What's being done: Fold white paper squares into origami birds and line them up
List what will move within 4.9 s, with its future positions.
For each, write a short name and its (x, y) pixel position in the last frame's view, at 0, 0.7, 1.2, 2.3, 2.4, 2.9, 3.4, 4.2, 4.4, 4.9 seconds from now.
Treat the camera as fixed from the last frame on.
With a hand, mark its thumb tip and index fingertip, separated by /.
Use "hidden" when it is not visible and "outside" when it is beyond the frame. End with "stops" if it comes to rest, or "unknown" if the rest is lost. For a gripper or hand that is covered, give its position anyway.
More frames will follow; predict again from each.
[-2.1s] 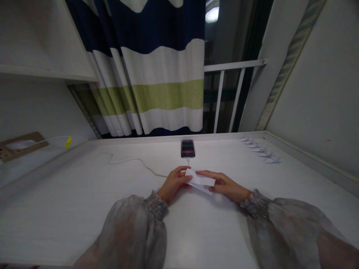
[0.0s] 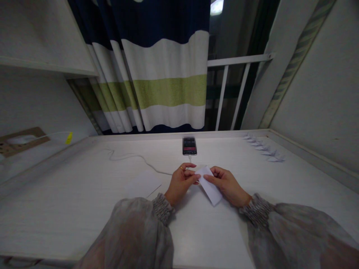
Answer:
left hand: (202, 176)/(196, 167) (203, 176)/(197, 168) (205, 178)/(199, 170) (202, 174)/(199, 176) (202, 175)/(199, 177) (202, 177)/(200, 178) (200, 174)/(197, 176) (204, 180)/(197, 173) (204, 180)/(200, 176) (202, 178)/(201, 179)
right hand: (205, 175)/(207, 177) (207, 169)/(204, 173) (208, 169)/(206, 174) (207, 171)/(203, 174) (207, 171)/(203, 174) (202, 179)/(202, 187) (202, 178)/(201, 184) (204, 177)/(204, 181) (204, 178)/(203, 182) (203, 180)/(203, 185)

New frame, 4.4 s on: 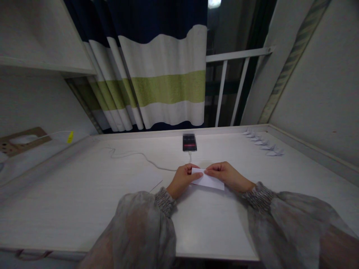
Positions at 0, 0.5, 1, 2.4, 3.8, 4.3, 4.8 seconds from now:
white paper sheet: (208, 179) (206, 182) (203, 176) (203, 172) (204, 175) (206, 180) (207, 182)
left hand: (205, 174)/(200, 171) (203, 172)/(201, 174) (199, 169)/(197, 170) (196, 166)/(195, 167) (198, 167)/(197, 173) (202, 174)/(201, 177) (204, 176)/(202, 176)
right hand: (204, 172)/(204, 176) (204, 174)/(204, 179) (209, 168)/(208, 173) (207, 172)/(214, 176) (208, 173)/(214, 178) (207, 173)/(205, 173) (207, 174)/(207, 178)

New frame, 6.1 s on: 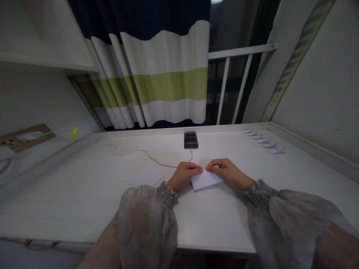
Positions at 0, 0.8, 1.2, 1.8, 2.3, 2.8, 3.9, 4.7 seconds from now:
white paper sheet: (206, 179) (213, 181) (203, 165) (206, 169) (206, 173) (207, 169) stops
left hand: (204, 171)/(204, 172) (205, 170)/(205, 170) (200, 162)/(200, 163) (202, 165)/(202, 167) (202, 162)/(204, 167) (204, 167)/(203, 166) stops
right hand: (206, 168)/(207, 172) (212, 171)/(213, 173) (210, 160)/(207, 162) (205, 166)/(201, 168) (209, 170)/(197, 165) (215, 172)/(200, 159) (209, 163)/(209, 164) (210, 162)/(210, 164)

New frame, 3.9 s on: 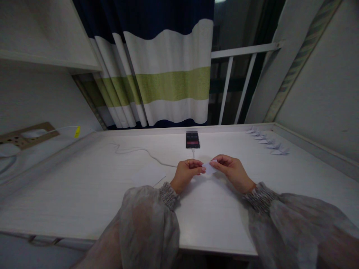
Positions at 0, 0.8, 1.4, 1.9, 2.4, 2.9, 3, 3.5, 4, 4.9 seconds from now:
white paper sheet: (209, 169) (209, 169) (211, 169) (212, 171) (209, 176) (208, 174) (209, 175) (203, 176) (203, 174) (200, 172)
left hand: (207, 169)/(204, 166) (207, 168)/(204, 166) (205, 165)/(204, 167) (206, 166)/(205, 168) (209, 169)/(207, 170) (207, 168)/(205, 171) (208, 168)/(205, 170) (202, 165)/(199, 167) (200, 163)/(197, 166) (200, 161)/(196, 165)
right hand: (211, 163)/(211, 165) (211, 163)/(211, 165) (212, 162)/(212, 165) (212, 161)/(212, 164) (207, 166)/(207, 169) (208, 165)/(208, 169) (208, 166)/(208, 171) (207, 171)/(209, 176) (213, 167)/(215, 174) (209, 167)/(211, 171)

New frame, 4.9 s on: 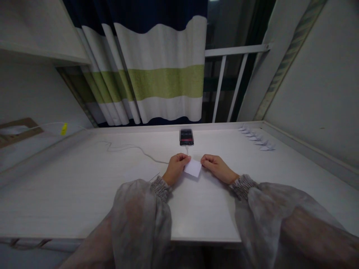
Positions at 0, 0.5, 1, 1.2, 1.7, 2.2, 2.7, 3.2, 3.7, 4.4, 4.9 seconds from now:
white paper sheet: (193, 168) (196, 169) (202, 162) (201, 162) (201, 164) (201, 167) (194, 168) (199, 169) (199, 171) stops
left hand: (193, 157)/(189, 162) (195, 158)/(191, 162) (197, 161)/(195, 164) (196, 161)/(194, 165) (195, 156)/(196, 159) (199, 160)/(201, 159) (193, 160)/(196, 159) (199, 161)/(200, 165) (196, 164)/(195, 170) (196, 163)/(196, 169) (200, 163)/(198, 166)
right hand: (202, 162)/(204, 167) (196, 161)/(199, 168) (203, 154)/(204, 160) (203, 154)/(203, 160) (201, 156)/(202, 163) (200, 159)/(202, 165) (198, 166)/(196, 158) (204, 162)/(197, 160) (203, 166)/(197, 163) (207, 167)/(199, 166) (207, 167)/(199, 168)

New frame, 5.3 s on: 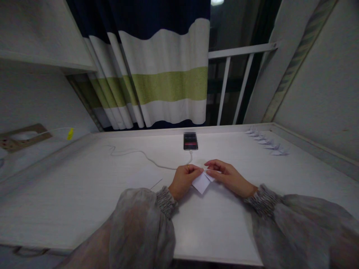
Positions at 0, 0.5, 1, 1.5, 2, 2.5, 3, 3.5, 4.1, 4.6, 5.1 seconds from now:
right hand: (207, 171)/(204, 168) (208, 171)/(209, 175) (207, 171)/(209, 176) (206, 172)/(210, 176) (207, 172)/(209, 176) (207, 173)/(209, 176) (208, 171)/(207, 173) (209, 169)/(209, 175) (210, 168)/(209, 174) (213, 164)/(212, 168) (205, 172)/(205, 175)

